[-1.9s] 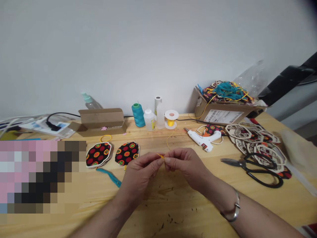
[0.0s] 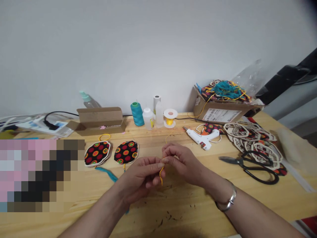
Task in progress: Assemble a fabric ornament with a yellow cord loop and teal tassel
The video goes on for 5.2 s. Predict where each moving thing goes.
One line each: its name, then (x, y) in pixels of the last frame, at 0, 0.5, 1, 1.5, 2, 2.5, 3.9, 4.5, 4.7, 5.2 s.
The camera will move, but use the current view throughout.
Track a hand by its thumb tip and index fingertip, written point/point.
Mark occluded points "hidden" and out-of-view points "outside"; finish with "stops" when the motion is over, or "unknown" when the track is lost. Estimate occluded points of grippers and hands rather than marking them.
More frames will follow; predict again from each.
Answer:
yellow cord loop: (161, 172) (161, 173) (162, 173) (159, 174) (153, 172) (145, 181) (146, 178) (145, 180) (146, 181) (147, 183)
black scissors: (248, 166) (248, 166) (248, 166) (248, 166) (248, 166) (248, 166) hidden (194, 172) (180, 177) (180, 176)
left hand: (165, 165)/(165, 169) (164, 162)/(166, 164) (164, 162)/(164, 165) (163, 159)/(164, 164) (161, 157)/(164, 158) (159, 153)/(159, 158) (156, 153)/(158, 155) (158, 154)/(159, 159) (159, 157)/(161, 161) (161, 159)/(162, 164)
right hand: (164, 158)/(167, 164) (167, 154)/(168, 161) (166, 154)/(167, 160) (164, 154)/(166, 158) (162, 152)/(162, 156) (200, 135)/(188, 129) unknown

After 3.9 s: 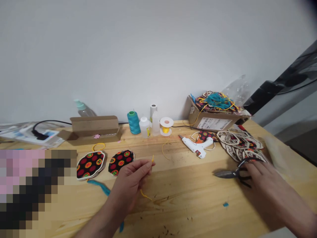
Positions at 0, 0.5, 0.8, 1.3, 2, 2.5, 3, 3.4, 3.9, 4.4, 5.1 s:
yellow cord loop: (142, 192) (142, 194) (142, 194) (144, 196) (144, 196) (144, 195) (143, 194) (139, 194) (137, 191) (136, 186) (137, 186)
black scissors: hidden (192, 185) (178, 190) (178, 190) (179, 190) (234, 171) (240, 173) (246, 175) stops
white hot glue gun: (196, 147) (196, 147) (196, 147) (196, 147) (196, 147) (196, 147) (196, 147) (193, 149) (176, 158) (175, 164) (176, 165)
left hand: (153, 164)/(154, 165) (155, 165)/(156, 170) (156, 168)/(158, 173) (158, 170)/(159, 175) (157, 171)/(159, 175) (157, 168)/(158, 169) (156, 167)/(157, 168) (153, 163)/(154, 166) (149, 159)/(149, 164) (145, 157)/(146, 159) (145, 157)/(147, 160)

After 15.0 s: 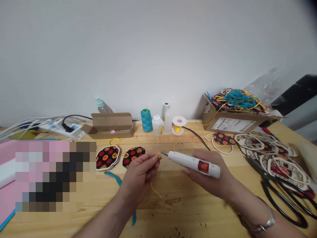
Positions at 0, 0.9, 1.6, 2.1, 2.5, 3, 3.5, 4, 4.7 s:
yellow cord loop: (152, 185) (151, 186) (151, 185) (151, 185) (150, 187) (152, 190) (136, 186) (102, 192) (127, 203)
white hot glue gun: (193, 164) (192, 162) (189, 162) (186, 164) (185, 164) (192, 162) (209, 162) stops
patterned fabric piece with teal tassel: (133, 157) (133, 157) (133, 157) (133, 157) (133, 157) (133, 157) (133, 157) (133, 157) (149, 170)
left hand: (160, 156)/(161, 159) (161, 157)/(162, 160) (160, 158)/(161, 158) (159, 157)/(160, 157) (158, 158)/(160, 160) (163, 161)/(165, 165) (140, 150)/(140, 156) (121, 163)/(123, 161) (139, 181)/(140, 181)
right hand: (183, 169)/(198, 173) (183, 167)/(197, 172) (195, 165)/(190, 159) (198, 163)/(188, 158) (191, 168)/(186, 153) (208, 165)/(193, 157) (178, 163)/(170, 149) (150, 158)/(146, 142) (164, 168)/(159, 150)

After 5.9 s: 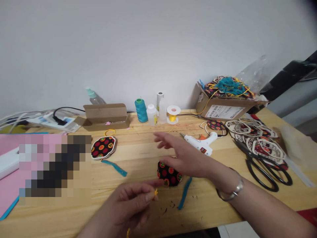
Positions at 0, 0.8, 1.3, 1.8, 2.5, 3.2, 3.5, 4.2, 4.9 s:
yellow cord loop: (156, 194) (164, 165) (137, 190) (157, 151) (160, 157) (160, 153) (161, 152) hidden hidden
patterned fabric piece with teal tassel: (169, 173) (167, 173) (158, 166) (164, 159) (164, 156) (162, 147) stops
left hand: (157, 191)/(157, 200) (165, 166)/(165, 172) (145, 178)/(149, 178) (158, 152)/(160, 153) (160, 159)/(165, 161) (159, 154)/(163, 155) stops
right hand: (165, 162)/(154, 137) (193, 197)/(186, 182) (167, 158)/(166, 148) (172, 149)/(169, 148) (172, 164)/(172, 167) (169, 156)/(170, 158) stops

